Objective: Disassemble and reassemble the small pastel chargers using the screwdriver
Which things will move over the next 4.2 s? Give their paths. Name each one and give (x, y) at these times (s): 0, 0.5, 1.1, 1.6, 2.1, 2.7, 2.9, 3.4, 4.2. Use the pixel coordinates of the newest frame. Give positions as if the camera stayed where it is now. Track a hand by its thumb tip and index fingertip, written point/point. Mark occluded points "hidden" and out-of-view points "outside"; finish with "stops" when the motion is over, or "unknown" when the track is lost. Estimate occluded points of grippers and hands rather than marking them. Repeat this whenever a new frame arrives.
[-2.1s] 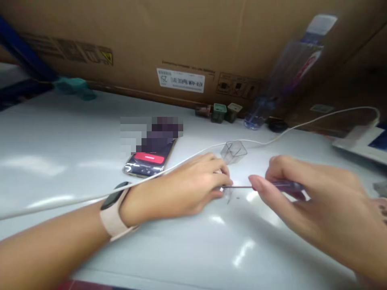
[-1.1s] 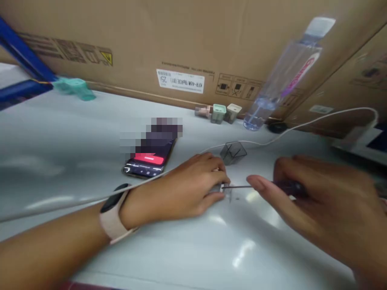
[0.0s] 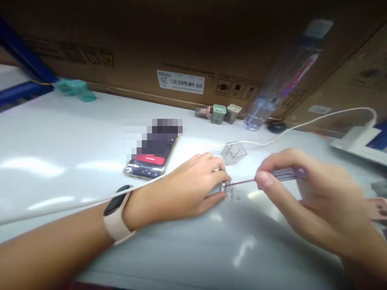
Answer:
right hand: (260, 174)/(264, 183) (261, 172)/(270, 187) (261, 174)/(267, 188) (260, 177)/(267, 189) (261, 178)/(268, 189) (254, 178)/(261, 191) stops

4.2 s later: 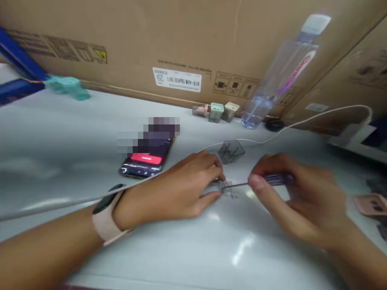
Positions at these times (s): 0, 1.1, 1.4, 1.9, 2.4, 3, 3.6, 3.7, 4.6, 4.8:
small screwdriver with purple and red handle: (259, 182) (260, 180) (261, 182) (259, 185) (262, 188) (277, 187) (278, 182) (277, 182) (270, 184) (270, 185)
small metal blade: (221, 187) (223, 190) (223, 195) (223, 199) (226, 202) (228, 196) (230, 195) (230, 195) (232, 198) (233, 197)
right hand: (252, 178)/(259, 190) (253, 175)/(259, 187) (252, 177)/(259, 190) (254, 178)/(262, 192) (253, 181)/(261, 195) (265, 182)/(272, 195) (267, 173)/(275, 185) (266, 174)/(273, 186) (262, 177)/(270, 191) (262, 177)/(270, 191)

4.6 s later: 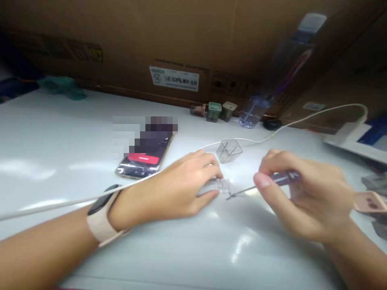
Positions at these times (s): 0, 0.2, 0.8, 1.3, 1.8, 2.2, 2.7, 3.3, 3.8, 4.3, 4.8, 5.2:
small screwdriver with purple and red handle: (266, 184) (267, 184) (270, 183) (268, 185) (275, 177) (276, 173) (264, 175) (270, 174) (263, 178) (262, 179) (265, 170) (268, 168)
small metal blade: (229, 197) (230, 197) hidden hidden (235, 195) (235, 195) (235, 195) (228, 191) (226, 191) (228, 194) (223, 185) (221, 179)
right hand: (259, 176)/(267, 191) (259, 176)/(267, 190) (260, 175)/(270, 189) (260, 174)/(269, 188) (265, 166)/(275, 182) (267, 162)/(276, 175) (255, 164)/(265, 180) (262, 164)/(268, 176) (255, 169)/(262, 181) (256, 171)/(262, 185) (257, 161)/(263, 170) (263, 160)/(267, 166)

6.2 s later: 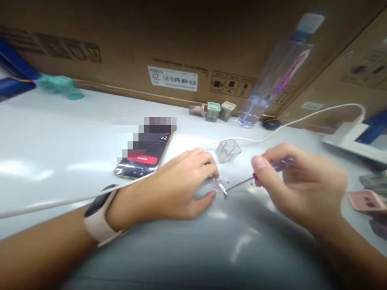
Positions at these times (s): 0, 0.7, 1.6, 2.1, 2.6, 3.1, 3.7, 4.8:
small screwdriver with purple and red handle: (261, 175) (257, 172) (256, 164) (260, 170) (256, 169) (255, 167) (257, 165) (260, 168)
right hand: (251, 160)/(261, 176) (249, 157)/(257, 172) (249, 151)/(256, 165) (252, 154)/(260, 170) (249, 154)/(256, 168) (248, 153)/(255, 166) (252, 150)/(258, 165) (255, 151)/(261, 168)

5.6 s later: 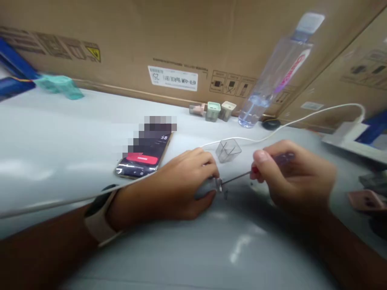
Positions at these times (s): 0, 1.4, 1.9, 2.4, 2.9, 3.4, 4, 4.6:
small screwdriver with purple and red handle: (258, 170) (261, 181) (259, 173) (253, 170) (259, 174) (254, 173) (256, 174) (249, 170)
right hand: (251, 153)/(257, 169) (238, 165)/(268, 194) (235, 163)/(249, 172) (261, 160)/(246, 169) (260, 158)/(274, 186) (256, 167)/(248, 174) (245, 161)/(266, 181) (248, 171)/(241, 170)

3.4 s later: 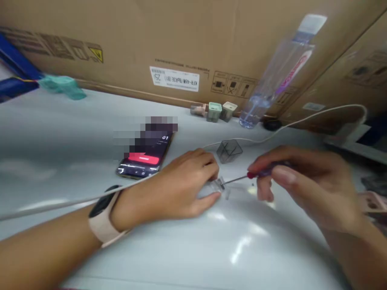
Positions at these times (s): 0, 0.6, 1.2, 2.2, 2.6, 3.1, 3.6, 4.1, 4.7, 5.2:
small screwdriver with purple and red handle: (256, 174) (258, 175) (252, 171) (253, 172) (258, 172) (262, 170) (251, 176) (252, 172) (251, 169) (253, 166)
small metal blade: (228, 194) (228, 194) (228, 194) (228, 194) (228, 194) (223, 192) (222, 192) (221, 191) (220, 186) (220, 186)
right hand: (259, 168)/(251, 175) (248, 162)/(268, 182) (251, 172)/(244, 171) (250, 160)/(258, 174) (253, 159)/(259, 173) (260, 158)/(261, 168) (247, 164)/(253, 177) (247, 161)/(252, 173) (249, 159)/(251, 169) (250, 154)/(254, 167)

